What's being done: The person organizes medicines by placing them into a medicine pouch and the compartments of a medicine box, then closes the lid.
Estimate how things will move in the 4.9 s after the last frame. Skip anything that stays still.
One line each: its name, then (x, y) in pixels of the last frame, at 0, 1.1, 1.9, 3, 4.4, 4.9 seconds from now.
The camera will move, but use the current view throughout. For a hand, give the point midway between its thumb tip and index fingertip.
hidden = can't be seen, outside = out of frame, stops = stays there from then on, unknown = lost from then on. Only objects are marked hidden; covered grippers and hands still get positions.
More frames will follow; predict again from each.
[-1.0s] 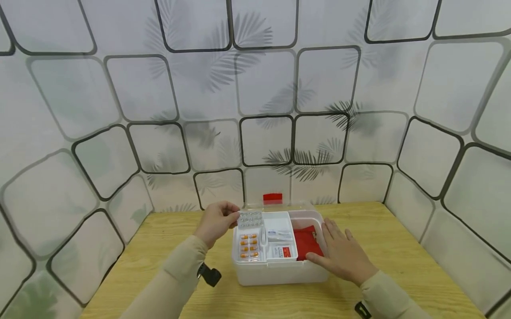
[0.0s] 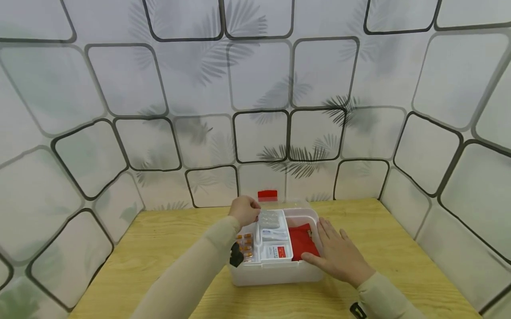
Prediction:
left hand: (260, 210) (248, 210) (228, 235) (218, 213) (227, 219) (226, 217)

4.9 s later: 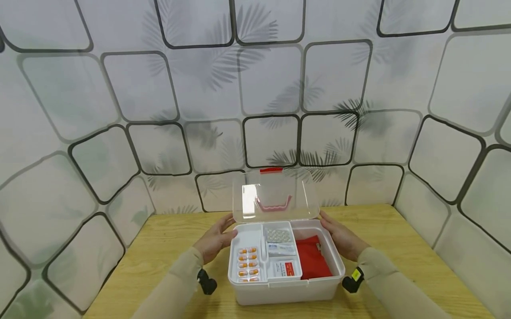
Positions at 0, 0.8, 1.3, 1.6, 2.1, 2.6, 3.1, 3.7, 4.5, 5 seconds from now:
white first aid box with clear lid: (284, 262) (285, 263) (285, 263) (285, 263) (286, 263) (285, 263) (285, 262) (285, 262) (282, 254) (279, 236)
left hand: (236, 222) (235, 222) (228, 216) (226, 221) (226, 227) (224, 237) (226, 244) (231, 254) (259, 252) (257, 231)

